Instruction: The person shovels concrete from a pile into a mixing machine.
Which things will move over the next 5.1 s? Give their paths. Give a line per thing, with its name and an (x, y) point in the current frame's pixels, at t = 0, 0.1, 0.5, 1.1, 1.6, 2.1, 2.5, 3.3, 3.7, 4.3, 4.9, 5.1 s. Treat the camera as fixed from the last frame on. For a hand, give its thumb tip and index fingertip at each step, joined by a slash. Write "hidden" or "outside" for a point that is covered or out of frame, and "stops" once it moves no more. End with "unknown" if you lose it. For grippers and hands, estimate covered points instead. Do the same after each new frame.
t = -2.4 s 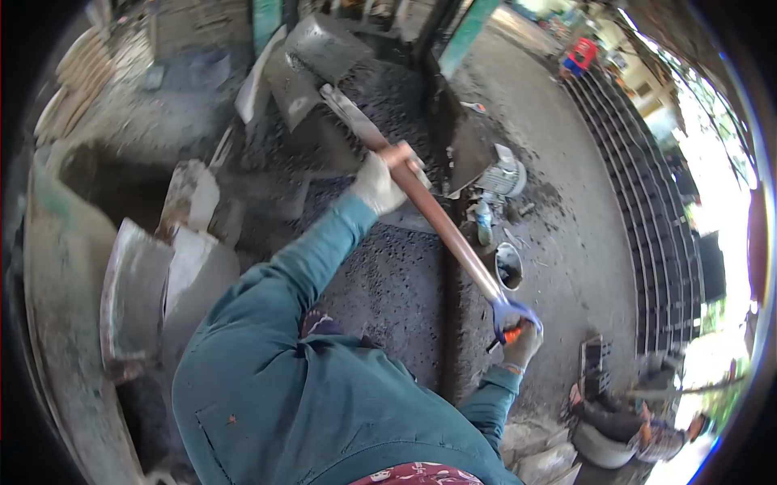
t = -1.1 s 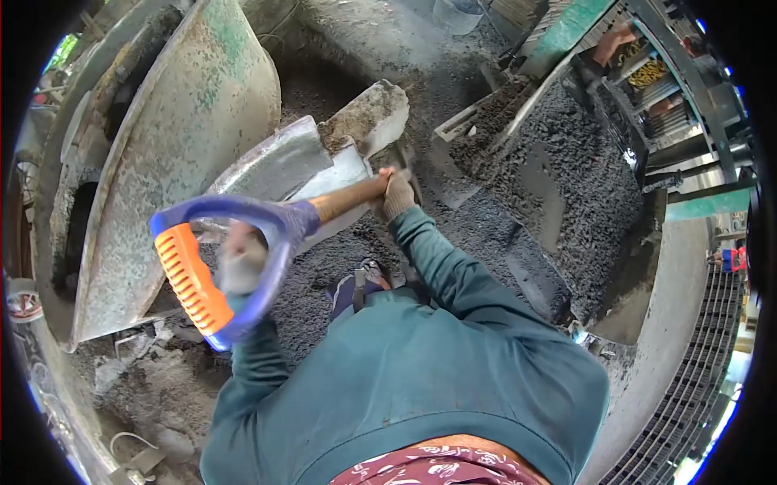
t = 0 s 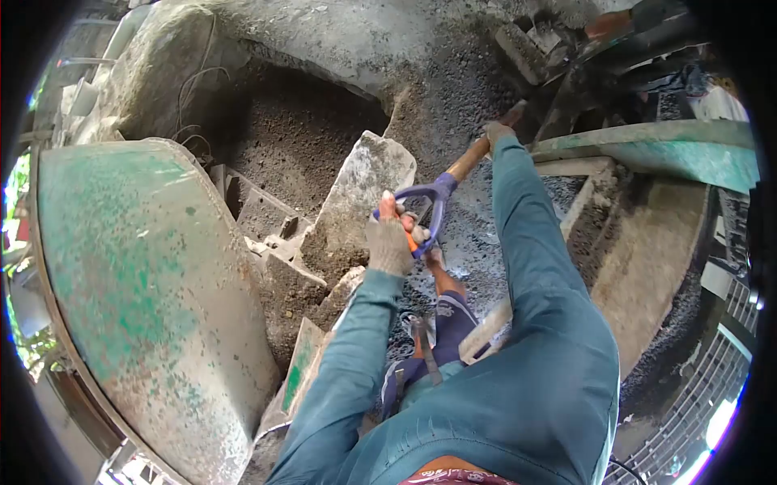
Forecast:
shovel with wooden shaft and blue-orange D-handle: (476, 152) (460, 150) (448, 137) (406, 123) (416, 132) (434, 126) (397, 117) (452, 125) (377, 120) (475, 182) (439, 235) (435, 267)
left hand: (378, 198)/(396, 213) (362, 177)/(374, 198) (323, 149)/(332, 170) (273, 125)/(280, 146) (293, 144)/(300, 159) (329, 136)/(337, 153) (257, 108)/(264, 129) (346, 138)/(354, 154) (228, 105)/(233, 131) (392, 309)/(403, 321) (373, 314)/(384, 323) (376, 348)/(387, 359)
right hand: (483, 121)/(483, 126) (476, 123)/(479, 130) (458, 118)/(469, 130) (415, 119)/(428, 119) (435, 119)/(456, 133) (453, 109)/(462, 119) (417, 103)/(427, 117) (462, 106)/(467, 115) (399, 104)/(401, 116) (461, 197)/(475, 199) (441, 194)/(451, 188) (440, 225)/(453, 220)

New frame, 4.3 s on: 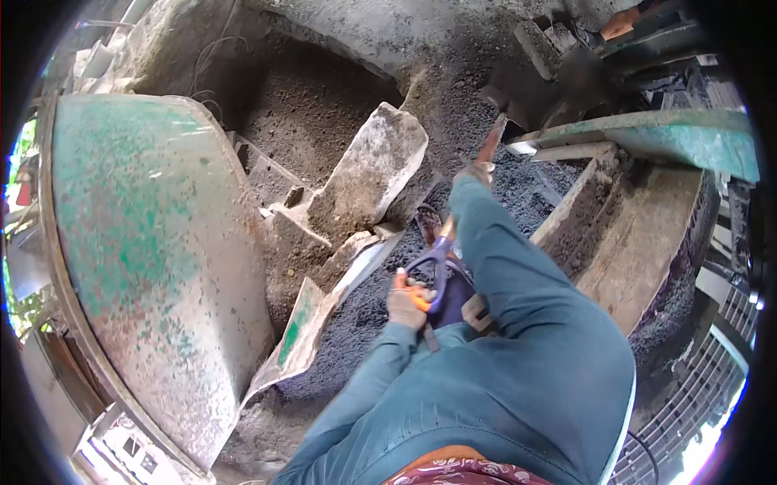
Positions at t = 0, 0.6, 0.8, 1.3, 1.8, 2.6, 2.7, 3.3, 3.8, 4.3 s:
shovel with wooden shaft and blue-orange D-handle: (486, 155) (447, 202) (441, 233) (400, 346) (475, 206) (484, 271) (490, 284) (461, 440) (449, 463) outside
left hand: (397, 269)/(408, 282) (380, 270)/(389, 280) (379, 306)/(389, 319) (343, 419)/(350, 421) (436, 355)/(436, 351) (370, 380)/(376, 384) (364, 384)/(372, 385) (393, 459)/(399, 457) outside outside
right hand: (471, 171)/(483, 175) (451, 167)/(460, 164) (448, 196)/(460, 193) (413, 299)/(430, 295) (459, 245)/(467, 235) (484, 299)/(496, 284) (490, 312)/(501, 298) (472, 442)/(471, 442) (448, 462)/(440, 463) (400, 465)/(403, 464)

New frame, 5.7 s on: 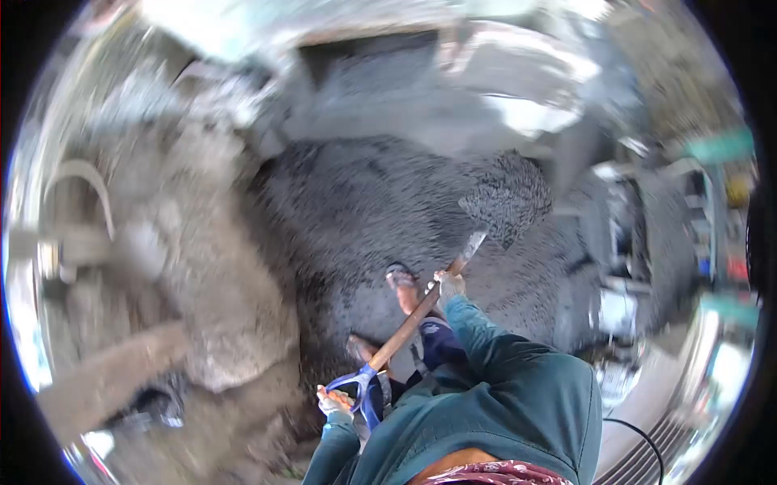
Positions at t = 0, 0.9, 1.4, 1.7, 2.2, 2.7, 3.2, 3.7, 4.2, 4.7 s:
shovel with wooden shaft and blue-orange D-handle: (427, 303) (441, 268) (319, 316) (332, 306) (474, 280) (676, 270) (589, 307) (487, 354) (523, 341) (557, 247)
left hand: (314, 385)/(336, 395) (307, 360)/(327, 368) (279, 412)/(288, 412) (277, 385)/(290, 392) (333, 327)/(350, 342) (603, 337)/(609, 325) (516, 367)/(519, 339) (498, 311)/(493, 313) (519, 366)/(516, 367) (548, 256)/(546, 256)
right hand: (438, 270)/(435, 273) (456, 240)/(452, 242) (307, 333)/(309, 335) (332, 285)/(334, 286) (492, 253)/(493, 254) (674, 242)/(672, 241) (549, 336)/(568, 331) (490, 448)/(499, 446) (505, 435)/(506, 434) (557, 310)/(557, 311)

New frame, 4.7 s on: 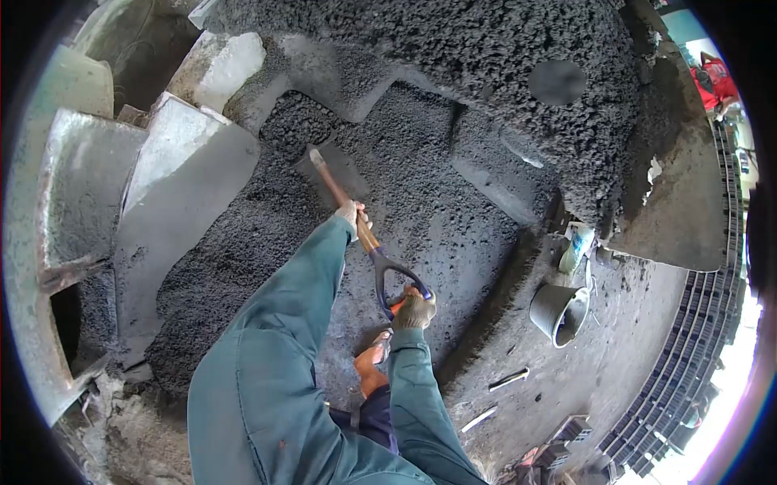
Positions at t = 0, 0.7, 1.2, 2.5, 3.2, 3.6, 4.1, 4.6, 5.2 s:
shovel with wooden shaft and blue-orange D-handle: (344, 201) (377, 415) (400, 439) (590, 452) (482, 474) (663, 303) hidden hidden (661, 307)
left hand: (363, 205)/(361, 207) (375, 373)/(372, 387) (423, 446)/(409, 441) (685, 385)/(670, 399) (531, 476)/(519, 482) (654, 135)/(643, 133) unknown
right hand: (410, 290)/(415, 288) (463, 479)/(465, 476) outside outside outside outside unknown

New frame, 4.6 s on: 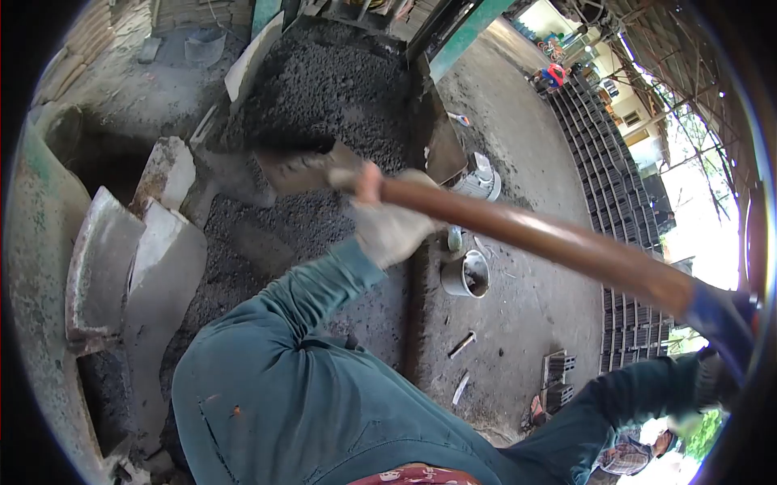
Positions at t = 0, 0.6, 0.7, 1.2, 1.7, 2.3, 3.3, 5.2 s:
shovel with wooden shaft and blue-orange D-handle: (437, 204) (404, 184) (402, 235) (332, 316) (321, 210) (298, 183) (327, 183) (286, 233)
left hand: (366, 158)/(431, 179) (401, 142)/(402, 149) (409, 219)/(410, 221) (299, 288)/(300, 296) (319, 190)/(318, 194) (297, 167)/(295, 174) (337, 186)/(336, 187) (307, 230)/(304, 233)
right hand: (737, 267)/(747, 264) (489, 316)/(487, 314) (484, 341)/(481, 338) (455, 354)/(460, 341) (361, 287)/(361, 256) (358, 211)/(358, 211) (399, 228)/(399, 231) (374, 246)/(375, 244)

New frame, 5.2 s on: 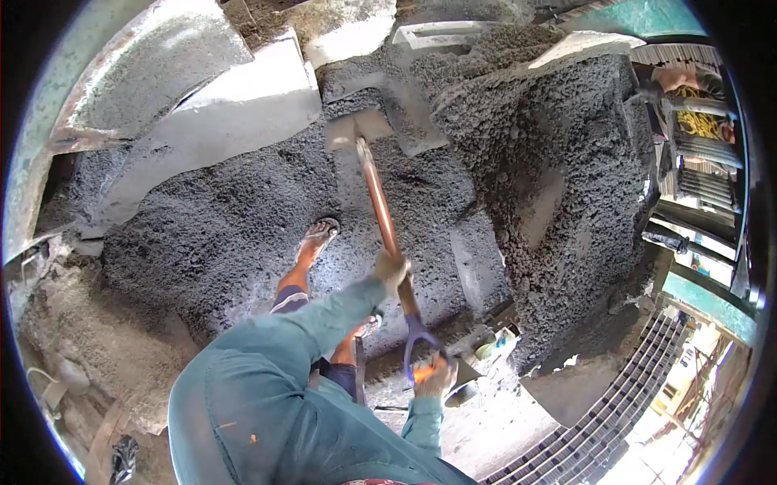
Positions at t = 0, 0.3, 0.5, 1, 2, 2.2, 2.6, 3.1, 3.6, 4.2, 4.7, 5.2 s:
shovel with wooden shaft and blue-orange D-handle: (388, 236) (396, 189) (399, 221) (422, 309) (311, 386) (352, 368) (414, 323) (382, 297) (290, 360) (311, 413) (313, 352) (391, 255)
left hand: (409, 260)/(402, 256) (393, 209)/(396, 197) (400, 234)/(398, 225) (435, 328)/(433, 322) (310, 381)/(303, 382) (338, 366)/(328, 372) (398, 312)/(381, 325) (363, 304)/(348, 297) (288, 361)/(286, 360) (315, 435)/(309, 433) (304, 354)/(297, 351) (366, 251)/(350, 249)
right hand: (437, 355)/(441, 354) (442, 275)/(442, 273) (449, 318)/(448, 321) (455, 442)/(459, 434) (276, 445)/(278, 444) (322, 407)/(322, 405) (384, 356)/(381, 354) (327, 340)/(329, 336) (240, 434)/(238, 433) (251, 461)/(253, 462) (270, 408)/(273, 408) (337, 275)/(332, 274)

